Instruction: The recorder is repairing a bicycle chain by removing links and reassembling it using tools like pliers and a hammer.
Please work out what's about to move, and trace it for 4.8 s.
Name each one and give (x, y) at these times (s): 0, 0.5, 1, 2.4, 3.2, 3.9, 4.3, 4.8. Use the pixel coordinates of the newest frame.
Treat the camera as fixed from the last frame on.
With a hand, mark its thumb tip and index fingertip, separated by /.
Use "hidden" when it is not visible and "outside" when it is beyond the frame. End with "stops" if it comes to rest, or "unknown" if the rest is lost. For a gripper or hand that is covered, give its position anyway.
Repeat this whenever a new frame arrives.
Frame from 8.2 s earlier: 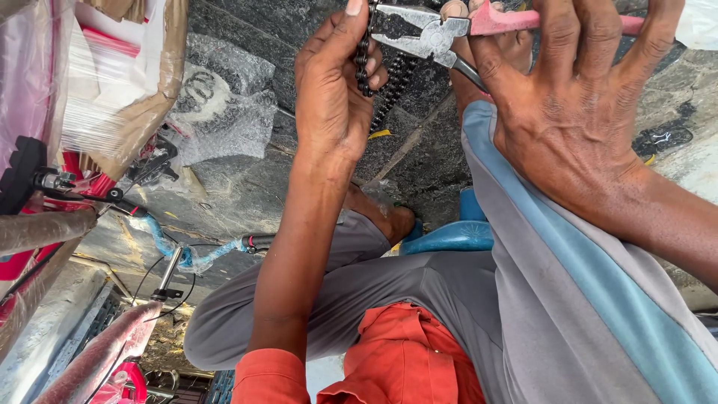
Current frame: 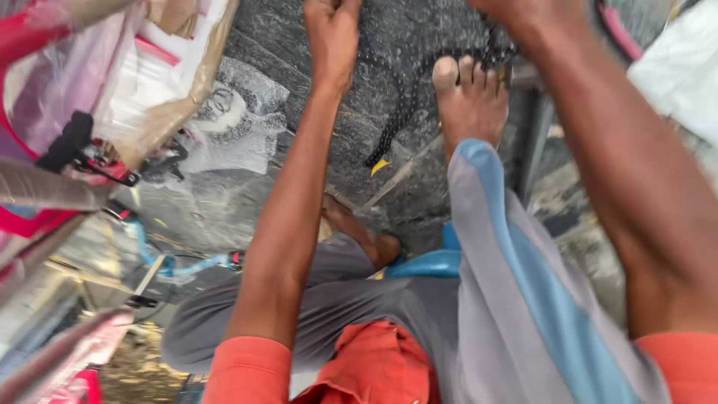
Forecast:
black bicycle chain: (402, 95) (379, 98) (373, 88) (367, 72) (314, 153) (290, 150) hidden hidden
left hand: outside/(354, 13) (339, 0)/(344, 24) (309, 40)/(319, 38) (312, 184)/(295, 165) (253, 208)/(242, 210) (357, 46)/(340, 26) outside outside

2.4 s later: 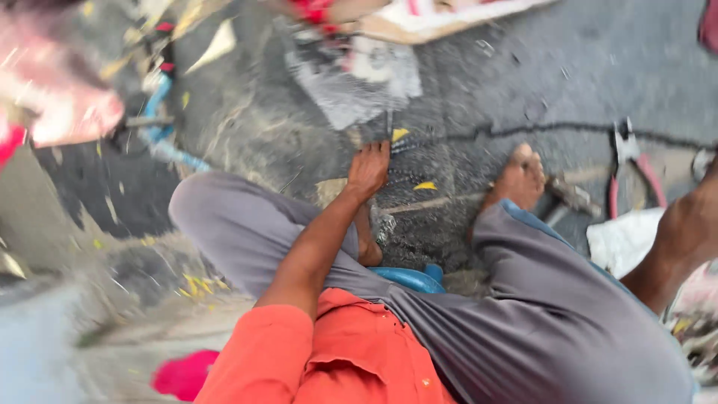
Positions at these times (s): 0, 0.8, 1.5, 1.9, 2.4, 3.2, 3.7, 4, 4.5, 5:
black bicycle chain: (494, 132) (388, 160) (484, 126) hidden hidden (557, 129) (504, 125) (509, 104) (515, 98) (521, 110)
small metal nut: hidden hidden hidden hidden hidden hidden (602, 111) (598, 92) (598, 92) hidden
left hand: (380, 166)/(383, 143) (306, 144)/(295, 138) (533, 113)/(534, 96) (617, 70)/(610, 70) (646, 68)/(659, 50) (566, 106)/(573, 88) (550, 115)/(557, 103) (551, 115)/(557, 106) (551, 118)/(562, 103) (562, 106)/(564, 98)

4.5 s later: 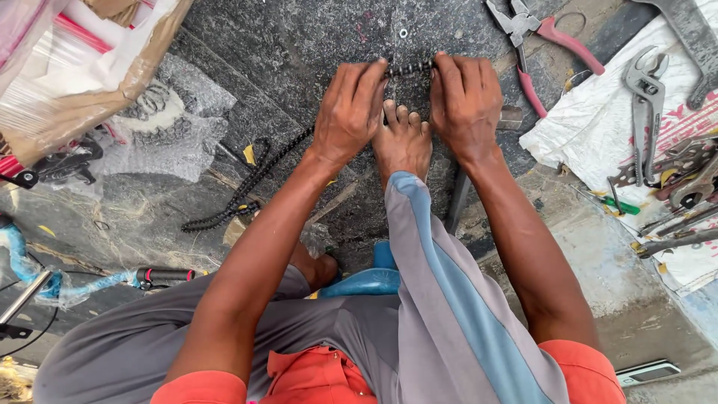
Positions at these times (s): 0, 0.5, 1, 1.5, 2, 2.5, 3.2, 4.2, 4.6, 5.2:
black bicycle chain: (278, 155) (291, 164) (293, 162) (285, 170) (277, 176) (276, 181) (345, 129) stops
metal-handled hammer: (482, 140) (482, 140) (484, 147) (501, 157) (440, 95) (485, 110) (528, 82) (528, 82) (528, 82) (524, 100)
green-handled punch: (619, 205) (619, 205) (619, 205) (619, 205) (619, 205) (619, 205) hidden outside (441, 88) (424, 12)
left hand: (382, 83)/(380, 62) (389, 56)/(383, 47) (392, 57)/(387, 51) (389, 65)/(381, 60) (386, 59)/(378, 54) (389, 53)/(382, 45) (413, 6)/outside (510, 136)/(512, 121) (474, 92)/(476, 80) (434, 21)/outside
right hand: (436, 67)/(440, 52) (443, 54)/(448, 37) (453, 191)/(477, 177) (471, 201)/(505, 176) (447, 151)/(475, 108) (458, 150)/(473, 153) (607, 169)/(614, 156) outside (580, 145)/(596, 139) (495, 154)/(498, 147)

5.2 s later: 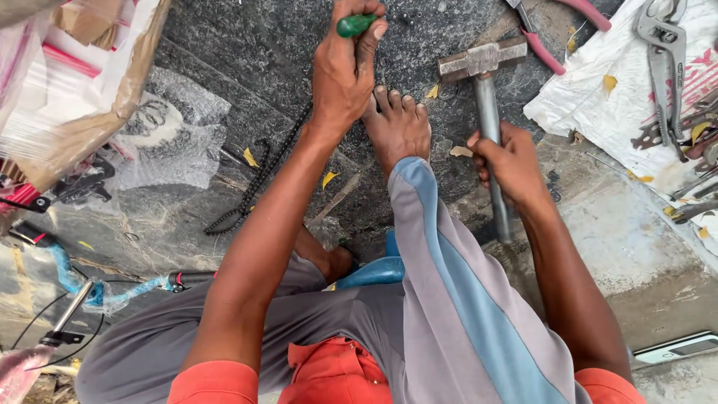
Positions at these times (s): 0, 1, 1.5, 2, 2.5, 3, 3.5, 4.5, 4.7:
black bicycle chain: (280, 151) (280, 151) (280, 151) (297, 144) (303, 127) (290, 126) (284, 148) (301, 129) (305, 131)
pink-handled pliers: (536, 18) (536, 18) (536, 18) (538, 16) (465, 104) (438, 113) (445, 126) (444, 126) (449, 122)
metal-handled hammer: (485, 88) (475, 99) (510, 109) stops
green-handled punch: (355, 26) (344, 30) (573, 98) (715, 65) hidden hidden hidden hidden hidden
left hand: (378, 32)/(374, 9) (375, 37)/(373, 15) (526, 151)/(525, 113) (384, 22)/(375, 12) (398, 51)/(394, 32) (383, 119)/(391, 107) (358, 102)/(352, 95) (392, 120)/(393, 102) (391, 125)/(389, 113)
right hand: (474, 144)/(479, 138) (464, 156)/(481, 150) (558, 96)/(560, 88) (521, 49)/outside (461, 147)/(444, 125) (442, 147)/(435, 147) (456, 166)/(436, 153) (461, 176)/(444, 173) (467, 172)/(453, 175)

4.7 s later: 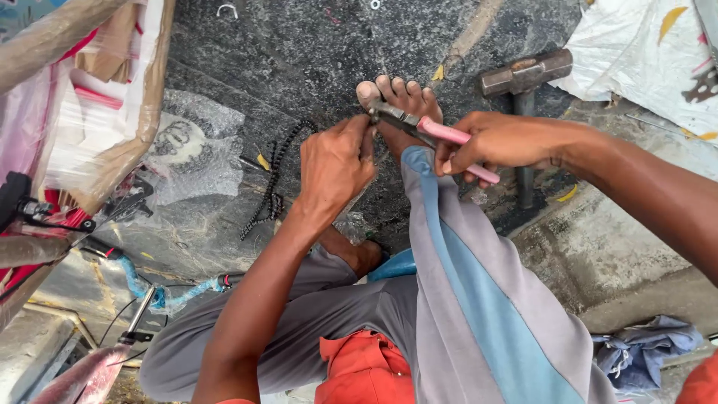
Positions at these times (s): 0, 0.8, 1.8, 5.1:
black bicycle chain: (280, 148) (295, 153) (248, 183) outside
pink-handled pliers: (420, 127) (434, 114) (506, 53) (506, 53)
left hand: (371, 132)/(369, 120) (390, 93)/(381, 87) (373, 114)/(368, 95) outside
right hand: (454, 174)/(443, 176) (480, 188)/(450, 195) (375, 114)/(369, 78) unknown

